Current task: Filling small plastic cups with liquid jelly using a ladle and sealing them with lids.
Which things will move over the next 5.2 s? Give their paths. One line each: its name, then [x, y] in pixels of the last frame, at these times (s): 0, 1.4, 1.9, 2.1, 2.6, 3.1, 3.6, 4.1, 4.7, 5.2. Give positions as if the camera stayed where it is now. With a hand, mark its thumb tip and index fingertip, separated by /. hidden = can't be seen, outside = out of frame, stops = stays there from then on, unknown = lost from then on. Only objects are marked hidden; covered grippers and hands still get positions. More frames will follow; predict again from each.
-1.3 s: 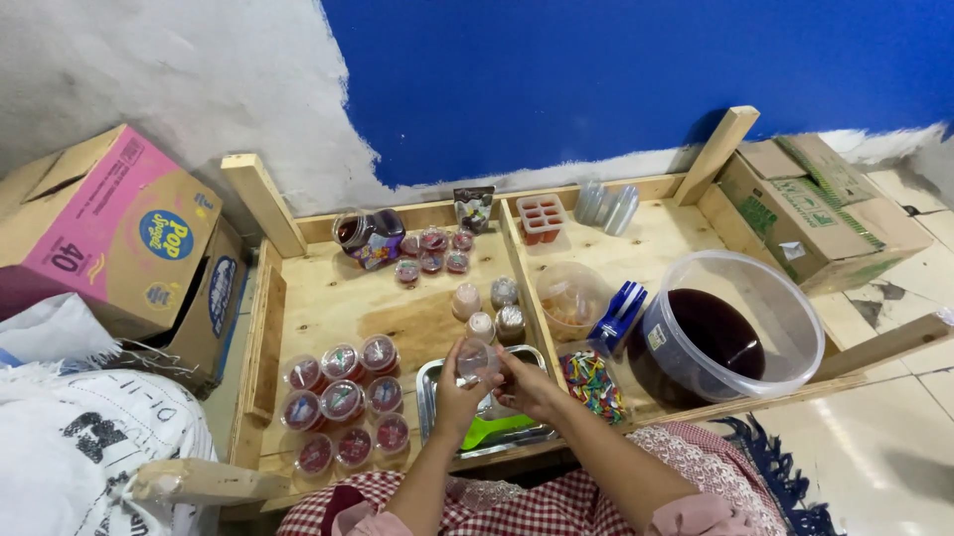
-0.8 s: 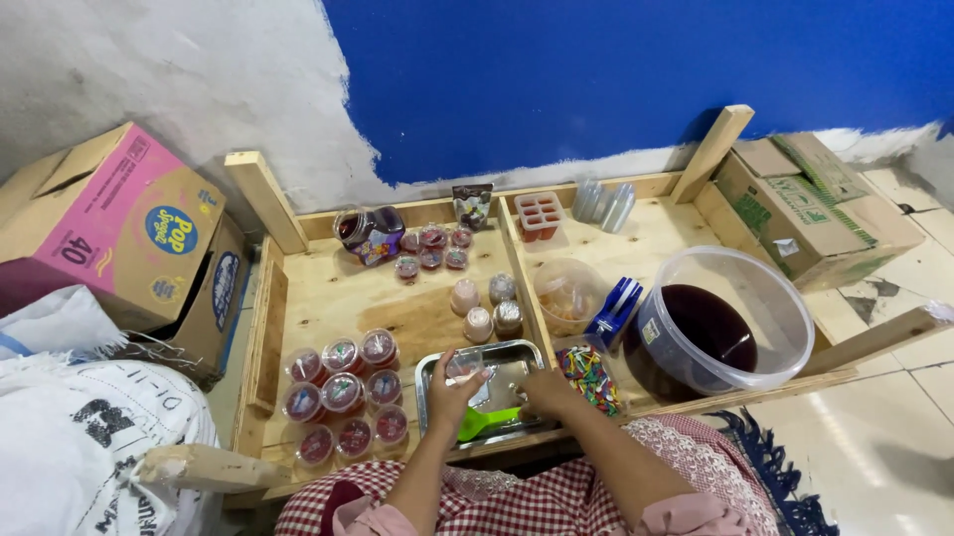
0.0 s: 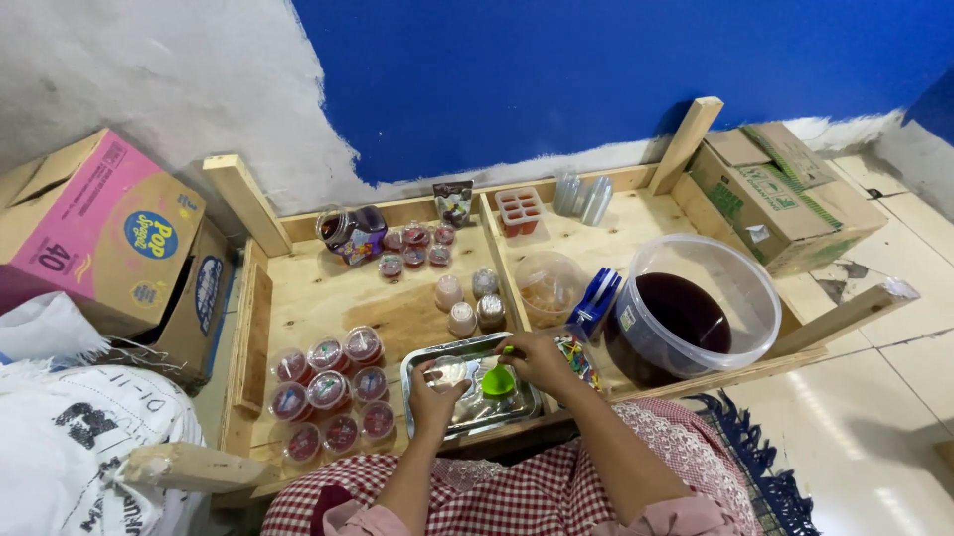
small clear plastic cup: [444, 374] [598, 330] [593, 333] [593, 338] [590, 335] [588, 334] stops
green plastic ladle: [499, 378] [675, 308] [672, 318] [676, 302] [681, 312] [675, 316] [683, 310] [675, 317] [686, 312] [666, 300]
left hand: [469, 384]/[431, 363] [619, 352]/[588, 314] [612, 355]/[584, 318] [612, 359]/[585, 322] [608, 360]/[582, 320] [607, 358]/[580, 319] [606, 356]/[579, 319] [602, 356]/[574, 318] stops
right hand: [500, 358]/[495, 348] [661, 311]/[664, 305] [672, 299]/[673, 311] [704, 290]/[696, 291] [674, 313]/[677, 309] [688, 296]/[689, 302] [675, 312]/[680, 305] [687, 299]/[687, 304] [677, 318]/[684, 310] [680, 292]/[679, 290]

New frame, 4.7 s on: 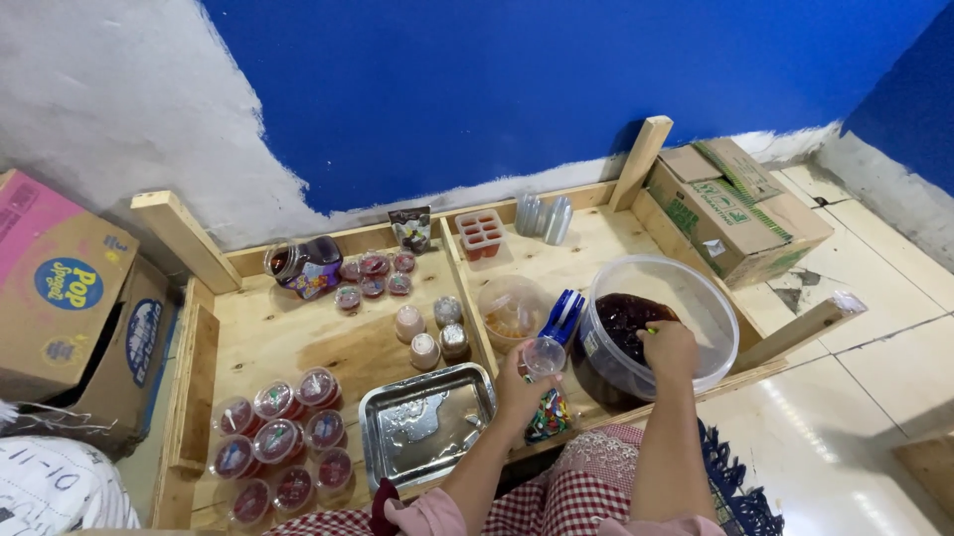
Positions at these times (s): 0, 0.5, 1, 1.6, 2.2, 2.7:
green plastic ladle: [648, 331] [626, 321] [644, 329] [631, 311] [641, 353] [642, 338]
right hand: [641, 336]/[647, 327] [640, 312]/[640, 309] [634, 335]/[637, 328] [657, 306]/[654, 305] [630, 332]/[637, 339] [694, 302]/[676, 316]

